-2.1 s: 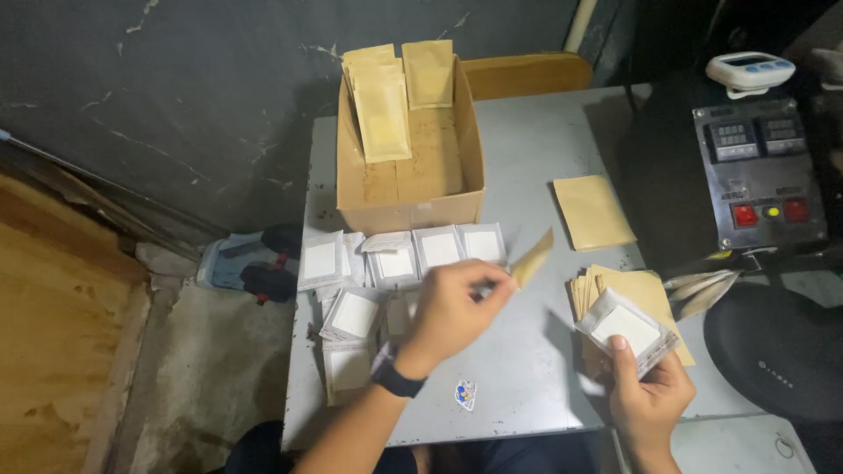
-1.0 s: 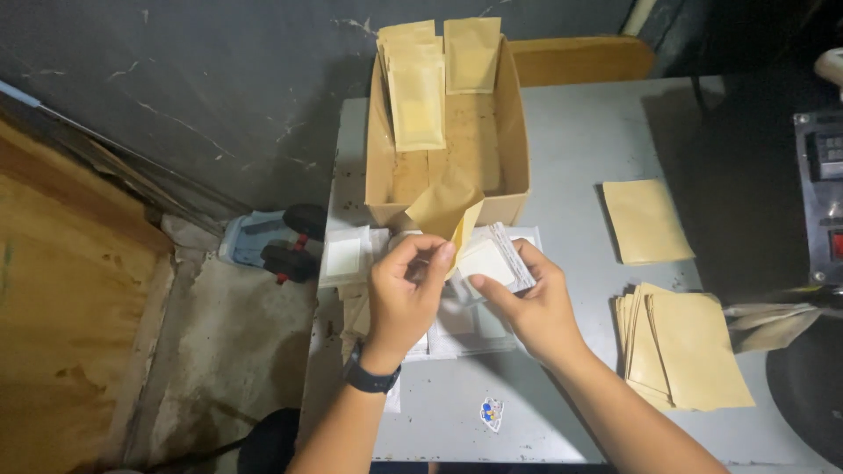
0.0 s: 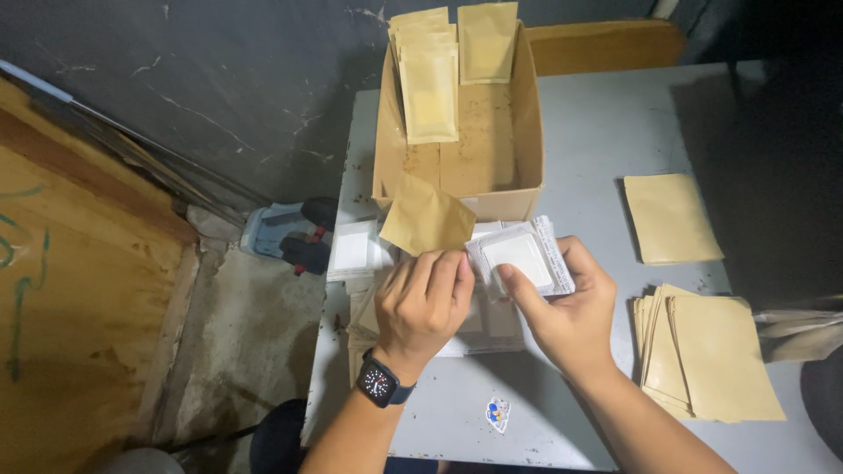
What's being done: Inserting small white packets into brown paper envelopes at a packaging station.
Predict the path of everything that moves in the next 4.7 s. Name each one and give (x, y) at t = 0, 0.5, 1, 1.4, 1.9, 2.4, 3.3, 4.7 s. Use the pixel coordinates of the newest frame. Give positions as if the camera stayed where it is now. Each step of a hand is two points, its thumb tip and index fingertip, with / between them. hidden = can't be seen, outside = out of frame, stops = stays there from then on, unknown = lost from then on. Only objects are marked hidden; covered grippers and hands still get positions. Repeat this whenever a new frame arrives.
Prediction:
brown paper envelope: (427, 219) (429, 223) (438, 234) (425, 233) (441, 234) (411, 257) (410, 263) (452, 210)
small white packet: (519, 261) (523, 260) (518, 269) (520, 254) (536, 276) (460, 334) (484, 317) (537, 243)
left hand: (458, 253)/(458, 258) (462, 258)/(461, 261) (478, 266)/(476, 267) (478, 258)/(476, 262) (497, 271)/(492, 271) (428, 261)/(441, 215) (438, 264)/(432, 225) (459, 251)/(457, 242)
right hand: (508, 265)/(528, 265) (512, 266)/(529, 263) (502, 277)/(522, 274) (489, 257)/(507, 259) (501, 271)/(529, 270) (462, 322)/(486, 332) (489, 310)/(494, 305) (508, 236)/(518, 227)

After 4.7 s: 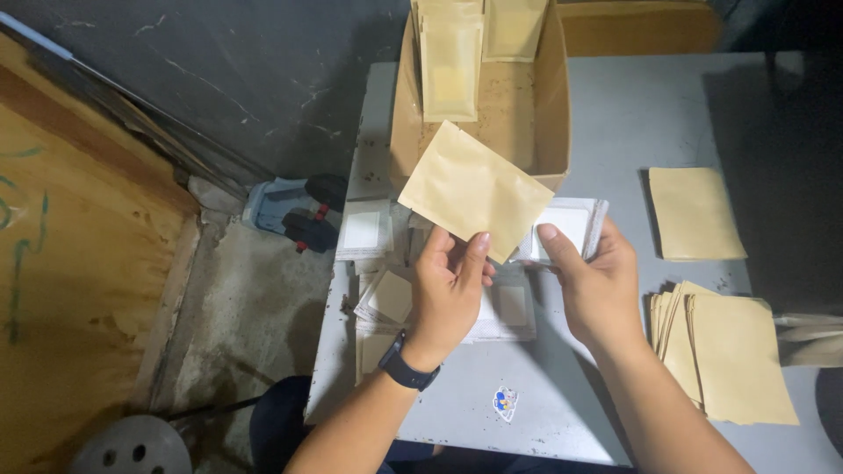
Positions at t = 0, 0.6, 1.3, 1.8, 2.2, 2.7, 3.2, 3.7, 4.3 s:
brown paper envelope: (474, 191) (475, 191) (474, 191) (478, 187) (489, 176) (484, 191) (430, 243) (440, 247) (454, 251)
small white packet: (562, 230) (562, 229) (558, 230) (558, 233) (561, 231) (563, 238) (478, 315) (483, 312) hidden
left hand: (480, 234)/(477, 225) (481, 235)/(477, 224) (484, 236)/(482, 228) (491, 236)/(482, 224) (503, 242)/(488, 233) (513, 249)/(494, 237) (444, 230)/(468, 199) (451, 244)/(483, 207) (471, 256)/(498, 215)
right hand: (533, 221)/(543, 212) (508, 243)/(537, 212) (541, 226)/(534, 227) (530, 226)/(533, 221) (541, 223)/(538, 218) (525, 233)/(525, 217) (487, 296)/(479, 298) (499, 292)/(488, 285) (507, 287)/(494, 280)

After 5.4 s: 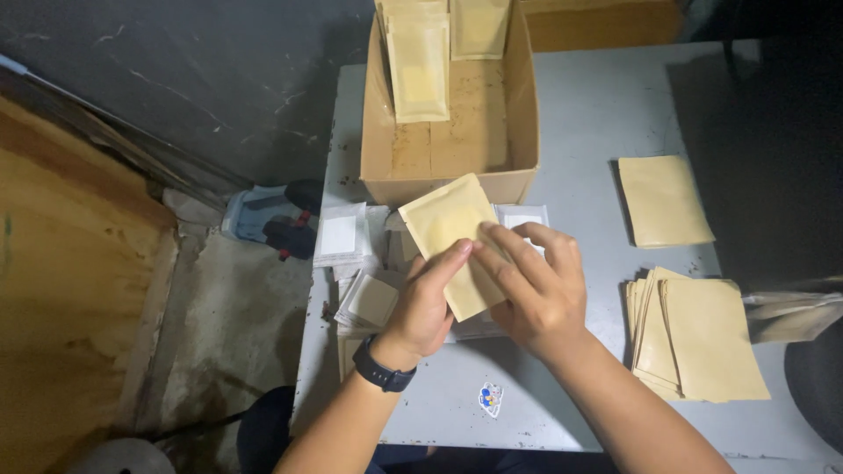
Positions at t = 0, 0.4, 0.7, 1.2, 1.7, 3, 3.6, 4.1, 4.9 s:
brown paper envelope: (458, 245) (463, 248) (457, 240) (499, 298) (497, 315) (492, 262) (478, 253) (469, 268) (448, 253)
left hand: (470, 237)/(489, 233) (476, 239)/(487, 241) (480, 240)/(474, 231) (498, 261)/(497, 286) (476, 254)/(471, 293) (509, 262)/(500, 278) (494, 231)/(498, 268) (482, 228)/(478, 265) (434, 194)/(430, 228)
right hand: (501, 257)/(475, 245) (479, 255)/(480, 244) (532, 256)/(506, 216) (498, 235)/(499, 272) (492, 242)/(497, 285) (506, 228)/(495, 256) (478, 242)/(473, 271) (463, 261)/(463, 291) (467, 273)/(466, 287)

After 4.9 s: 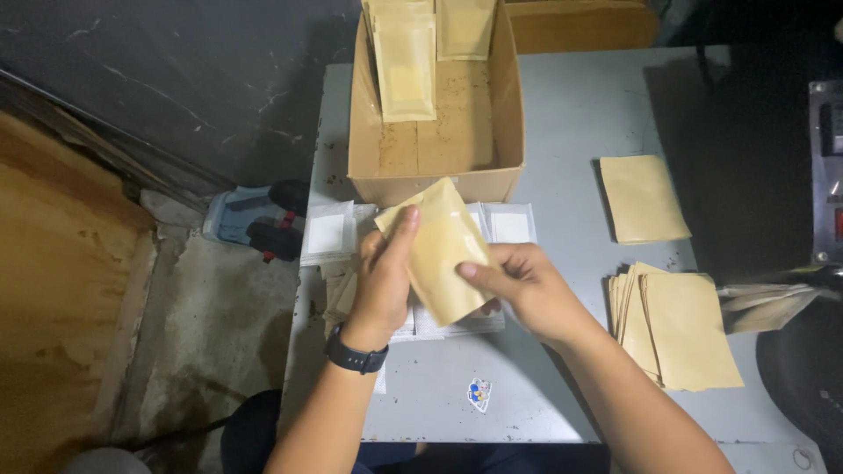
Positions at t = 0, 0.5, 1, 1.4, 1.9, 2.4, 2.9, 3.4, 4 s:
brown paper envelope: (439, 250) (503, 258) (492, 217) (501, 211) (485, 232) stops
left hand: (425, 192)/(420, 226) (457, 236)/(464, 270) (449, 228)/(464, 249) (462, 235)/(463, 243) (497, 270)/(495, 292) (496, 267)/(493, 290) (497, 265)/(498, 286) (496, 264)/(493, 291) (498, 262)/(492, 290)
right hand: (458, 270)/(456, 284) (532, 216)/(540, 248) (477, 257)/(477, 249) (470, 246)/(466, 245) (468, 256)/(466, 279) stops

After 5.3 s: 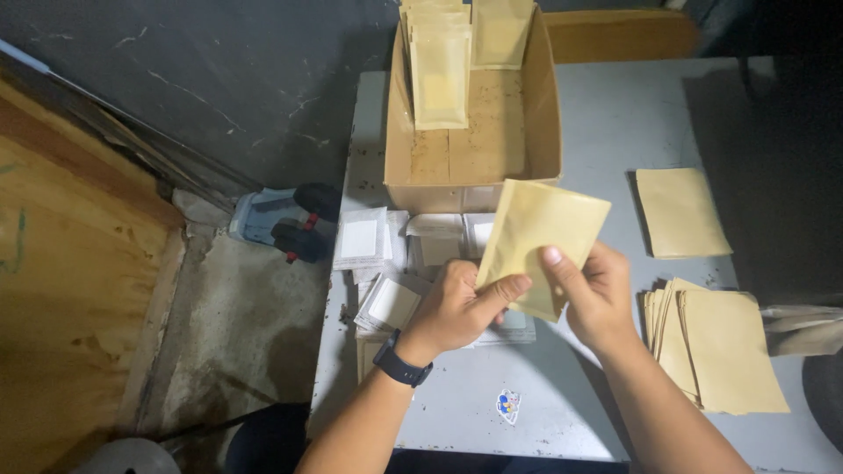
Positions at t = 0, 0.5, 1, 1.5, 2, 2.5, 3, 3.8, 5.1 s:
brown paper envelope: (541, 248) (547, 253) (548, 250) (549, 250) (546, 248) (542, 248) (542, 248) (592, 83) (515, 30)
left hand: (529, 276)/(507, 315) (536, 282)/(502, 324) (536, 276)/(505, 325) (534, 278)/(508, 325) (538, 273)/(509, 325) (533, 277)/(503, 325) (522, 263)/(508, 302) (508, 264)/(507, 263) (533, 271)/(528, 261)
right hand: (550, 256)/(550, 278) (556, 246)/(550, 272) (555, 242)/(548, 267) (554, 238)/(545, 260) (550, 242)/(542, 268) (551, 240)/(543, 266) (551, 244)/(545, 276) (605, 95)/(620, 132) (527, 21)/(544, 1)

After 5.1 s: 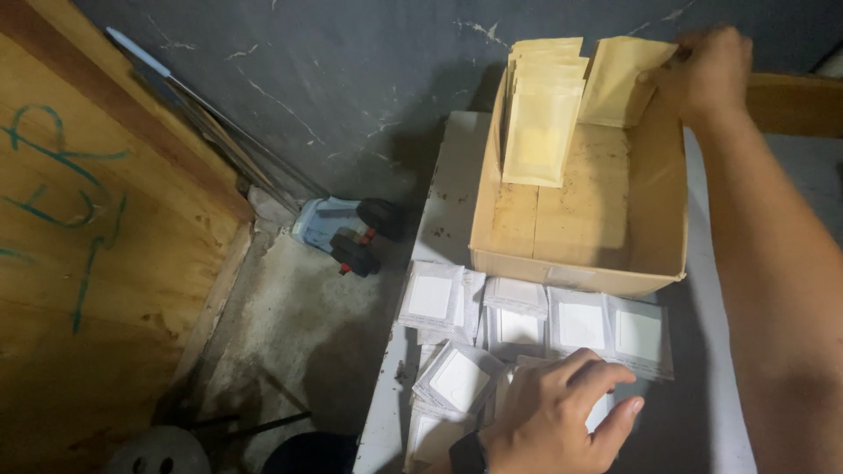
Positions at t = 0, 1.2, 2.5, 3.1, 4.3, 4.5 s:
brown paper envelope: (624, 83) (627, 106) stops
brown paper envelope: outside outside outside (636, 373) (630, 360) (630, 361)
left hand: (636, 399)/(628, 380) (633, 409)/(626, 400) (640, 434)/(637, 421) (573, 351)/(573, 366) (571, 340)/(565, 361) (571, 342)/(563, 365)
right hand: (639, 73)/(663, 53) (689, 186)/(685, 130) outside (700, 409)/(692, 355) (688, 383)/(659, 371) (705, 383)/(660, 382)

